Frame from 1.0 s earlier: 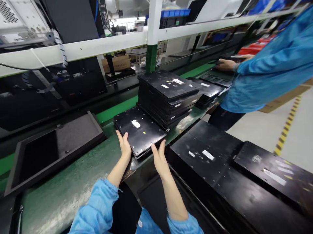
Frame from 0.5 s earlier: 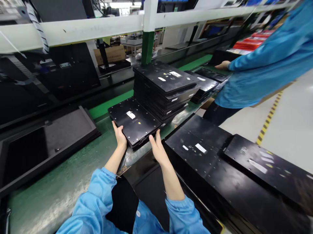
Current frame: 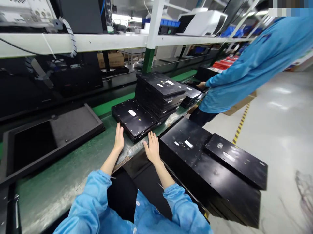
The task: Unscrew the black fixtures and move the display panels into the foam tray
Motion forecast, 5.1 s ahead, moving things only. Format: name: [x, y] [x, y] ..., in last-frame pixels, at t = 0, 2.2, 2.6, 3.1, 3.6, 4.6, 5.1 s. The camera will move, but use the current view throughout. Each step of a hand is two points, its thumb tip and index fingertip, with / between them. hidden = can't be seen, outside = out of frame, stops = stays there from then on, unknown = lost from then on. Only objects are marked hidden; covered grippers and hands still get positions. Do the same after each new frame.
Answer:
black fixture with white labels: hidden outside outside outside outside [91, 168] [91, 169]
thin metal pry tool: [17, 211] [17, 211] [14, 212] [55, 185] [101, 197] [119, 184] [120, 180]
left hand: [122, 126]/[121, 121] outside outside outside outside [102, 148]/[97, 143] [102, 149]/[97, 143]
right hand: [145, 141]/[149, 131] [87, 214]/[89, 204] [17, 225]/[17, 218] [65, 192]/[67, 192] [99, 202]/[102, 206] [121, 185]/[119, 186] [120, 180]/[120, 181]

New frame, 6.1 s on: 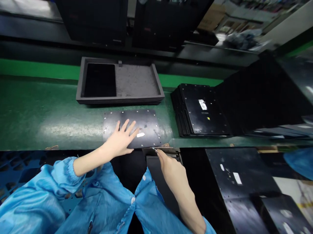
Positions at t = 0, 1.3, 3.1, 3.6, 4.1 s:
black fixture with white labels: [132, 129] [132, 129] [133, 126] [131, 131] [127, 133]
thin metal pry tool: [156, 151] [156, 149] [139, 151] [159, 133] [186, 109]
left hand: [132, 149]/[141, 131] [131, 146]/[137, 142] [136, 133]/[133, 131] [132, 145]/[136, 142] [129, 152]/[127, 132]
right hand: [161, 156]/[156, 151] [163, 157]/[159, 151] [144, 141]/[137, 137] unknown

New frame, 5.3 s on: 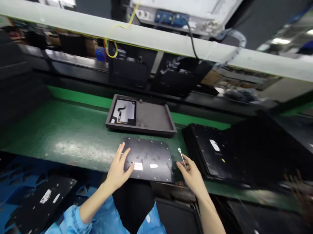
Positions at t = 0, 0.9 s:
black fixture with white labels: [147, 160] [143, 193]
right hand: [178, 162]/[181, 156] [171, 204]/[165, 197]

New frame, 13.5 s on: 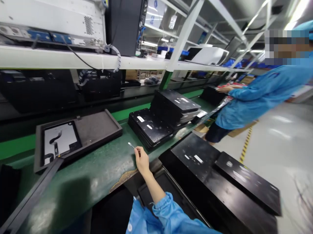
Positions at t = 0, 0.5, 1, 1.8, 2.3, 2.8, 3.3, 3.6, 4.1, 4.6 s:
thin metal pry tool: [134, 148] [159, 175] [142, 183] [160, 170] [139, 181] [141, 183] [140, 181] [147, 175] [143, 188] [131, 195]
right hand: [137, 150]/[135, 151] [161, 172]/[153, 177] [144, 176]/[139, 188] [154, 168]/[155, 170] [138, 179]/[135, 181] [141, 183]/[141, 180] [140, 183]/[139, 181] [147, 177]/[144, 180] [142, 179]/[141, 185] [133, 184]/[130, 189]

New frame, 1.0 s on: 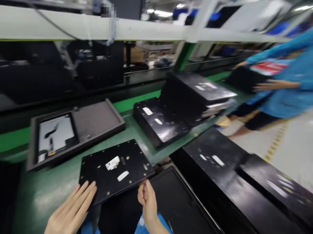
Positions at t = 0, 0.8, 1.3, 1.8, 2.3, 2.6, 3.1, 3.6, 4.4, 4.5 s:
thin metal pry tool: [145, 189] [167, 175] [141, 184] [143, 185] [143, 184] [150, 178] [145, 194] [131, 201] [135, 190] [139, 187]
black fixture with white labels: [115, 169] [114, 163] [114, 161] [115, 164] [114, 166] stops
left hand: [85, 210]/[94, 193] [103, 195]/[101, 176] [126, 150]/[123, 139] [127, 154]/[123, 141] [127, 155]/[124, 143] stops
right hand: [147, 181]/[141, 192] [159, 173]/[161, 173] [140, 183]/[137, 183] [144, 186]/[143, 181] [142, 188]/[141, 183] [150, 182]/[148, 182] [144, 184]/[144, 189] [133, 189]/[131, 193] [136, 190]/[135, 196] [138, 189]/[138, 193]

